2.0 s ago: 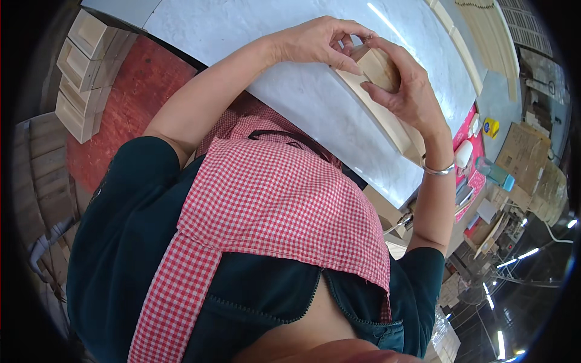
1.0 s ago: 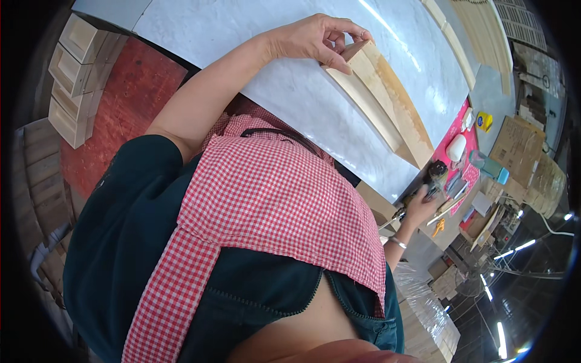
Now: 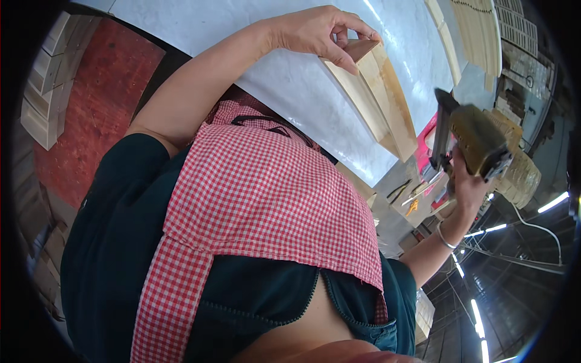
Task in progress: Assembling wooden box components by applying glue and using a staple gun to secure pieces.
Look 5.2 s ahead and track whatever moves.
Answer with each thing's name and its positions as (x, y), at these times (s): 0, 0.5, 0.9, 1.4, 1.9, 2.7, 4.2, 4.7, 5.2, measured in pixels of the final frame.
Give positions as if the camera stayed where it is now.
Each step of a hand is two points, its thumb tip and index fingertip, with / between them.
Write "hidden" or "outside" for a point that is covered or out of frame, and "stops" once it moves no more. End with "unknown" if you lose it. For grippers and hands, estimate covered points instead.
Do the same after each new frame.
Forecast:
rectangular wooden box frame: (377, 95) (380, 100) (381, 102) (375, 97) (366, 62) (364, 58) stops
pneumatic staple gun: (472, 141) (445, 76) (445, 74) (475, 146) (422, 185) (417, 189) stops
white glue bottle with red nozzle: (437, 141) (437, 141) (437, 141) (437, 141) (437, 141) (438, 133) (386, 89) (400, 75) (415, 70)
left hand: (350, 72)/(378, 47) (348, 76)/(377, 49) (350, 76)/(381, 49) (345, 73)/(365, 44) (343, 26)/(333, 15) (267, 7)/(256, 18) (301, 37)/(317, 12) (299, 36)/(312, 20) (295, 35)/(312, 20)
right hand: (453, 151)/(467, 143) (433, 111)/(453, 90) (430, 110)/(448, 88) (449, 130)/(467, 121) (403, 179)/(415, 175) (430, 123)/(435, 133) (378, 81)/(401, 76) (386, 66)/(413, 67) (404, 58)/(426, 64)

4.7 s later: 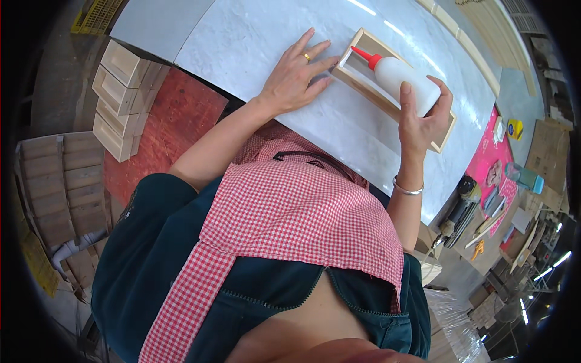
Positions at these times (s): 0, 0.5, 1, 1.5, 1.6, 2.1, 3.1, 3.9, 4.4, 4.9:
white glue bottle with red nozzle: (404, 83) (418, 74) (456, 122) (472, 158) (473, 160) (461, 187) (421, 136) (458, 192) (500, 157) (497, 158)
left hand: (328, 77)/(336, 61) (324, 76)/(336, 61) (321, 74)/(333, 57) (317, 72)/(329, 56) (316, 72)/(328, 56) (316, 70)/(328, 55) (318, 71)/(335, 56) (308, 70)/(325, 55) (302, 66)/(314, 50) (296, 41)/(299, 29)
right hand: (402, 84)/(429, 78) (417, 72)/(441, 72) (457, 120)/(474, 126) (476, 155)/(486, 164) (477, 158)/(486, 166) (464, 185)/(475, 189) (422, 134)/(443, 136) (460, 190)/(470, 195) (497, 155)/(499, 168) (479, 230)/(484, 235)

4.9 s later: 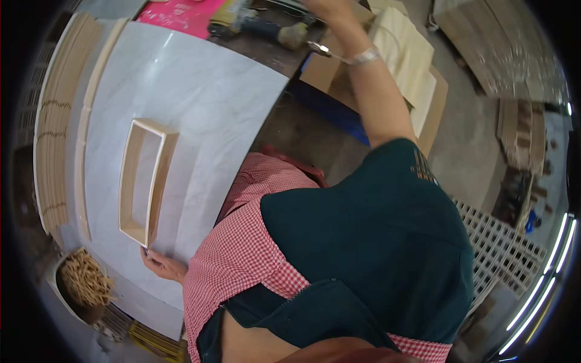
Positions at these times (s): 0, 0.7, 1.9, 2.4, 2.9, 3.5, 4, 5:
wide thin wooden panel: hidden (442, 104) (142, 188) (145, 187) (147, 183) (153, 185) (146, 184) (146, 184)
narrow wooden strip: hidden hidden hidden hidden hidden hidden outside (119, 174)
left hand: (150, 250)/(143, 244) (144, 246)/(142, 240) (151, 234)/(146, 235) (151, 238)/(148, 238) (153, 239)/(151, 239) (155, 249)/(149, 247) (163, 270)/(155, 269) (120, 238)/(110, 229)
right hand: outside (421, 112)/(428, 124) (167, 131)/(136, 139) (162, 130)/(140, 139) (182, 118)/(179, 117) (187, 116)/(183, 114) outside (129, 138)/(127, 140)

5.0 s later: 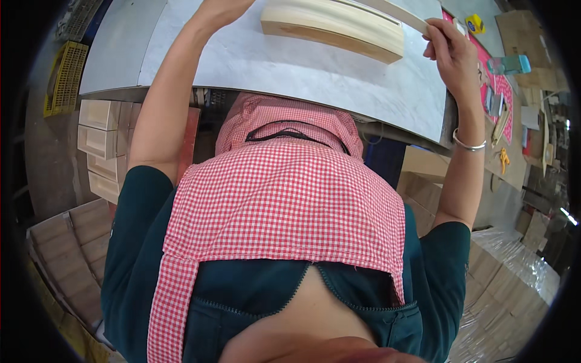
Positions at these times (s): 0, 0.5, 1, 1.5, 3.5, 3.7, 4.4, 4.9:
rectangular wooden box frame: (331, 38) (331, 38) (331, 38) (331, 38) (374, 59) (370, 57) (372, 63) (379, 62)
wide thin wooden panel: (333, 20) (333, 20) (333, 20) (333, 20) (331, 30) (338, 27) stops
narrow wooden strip: (390, 9) outside (341, 2) outside (333, 4) (336, 1) (343, 2) (344, 3)
left hand: outside outside outside outside (361, 54)/(371, 20) (364, 54)/(372, 19) (366, 57)/(374, 30) (369, 59)/(388, 29)
right hand: (432, 33)/(425, 28) (406, 21)/(404, 19) (403, 25)/(401, 21) (404, 22)/(400, 21) (398, 43)/(399, 38) (403, 62)/(404, 56) (397, 67)/(397, 63) (389, 42)/(395, 33)

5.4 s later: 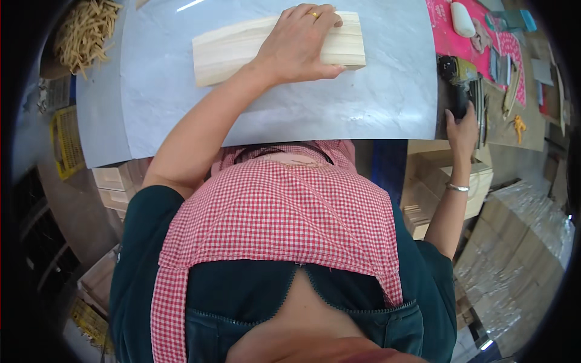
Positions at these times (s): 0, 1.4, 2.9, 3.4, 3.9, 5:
rectangular wooden box frame: (350, 67) hidden hidden (294, 66) (306, 62) (249, 49)
pneumatic staple gun: (461, 89) (410, 95) (401, 26) (388, 65) (357, 78) (257, 81)
wide thin wooden panel: (278, 56) hidden (279, 55) (285, 48) (303, 38) (272, 30)
narrow wooden strip: (268, 22) hidden (272, 25) (276, 20) (299, 13) (265, 6)
right hand: (451, 107)/(468, 101) (402, 106)/(411, 124) (402, 41)/(415, 58) (391, 82)/(402, 95) (363, 97)/(378, 109) (280, 111)/(301, 106)

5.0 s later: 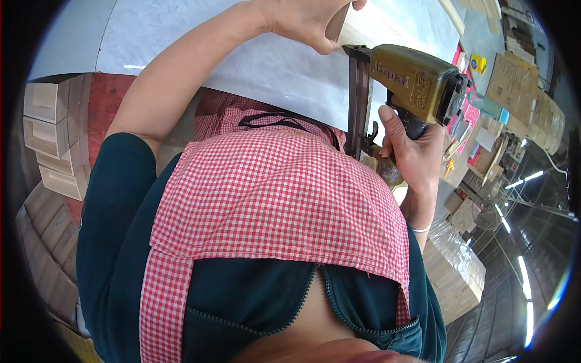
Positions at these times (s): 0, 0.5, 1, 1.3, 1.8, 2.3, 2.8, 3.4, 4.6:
rectangular wooden box frame: (340, 23) (336, 25) (335, 23) (330, 30) (330, 36) (328, 31) (318, 17) (318, 16) outside
pneumatic staple gun: (407, 93) (411, 66) (411, 58) (427, 50) (423, 32) (443, 43) (452, 74) (451, 64) (433, 126)
wide thin wooden panel: (381, 32) (373, 29) (377, 45) (359, 38) (356, 40) (369, 38) (388, 60) (386, 58) outside
narrow wooden strip: (399, 16) (376, 12) (370, 11) (365, 7) (356, 6) (374, 9) (397, 35) (396, 31) hidden
left hand: (333, 48)/(350, 16) (336, 37)/(358, 1) (342, 42)/(357, 3) (346, 7)/outside (348, 4)/outside outside (361, 64)/(388, 29) (366, 64)/(393, 30) outside
right hand: (379, 112)/(386, 114) (385, 84)/(392, 90) (389, 78)/(397, 81) (408, 61)/(414, 69) (404, 43)/(412, 54) (424, 54)/(428, 62) (438, 80)/(439, 88) (446, 68)/(449, 78) (429, 132)/(438, 134)

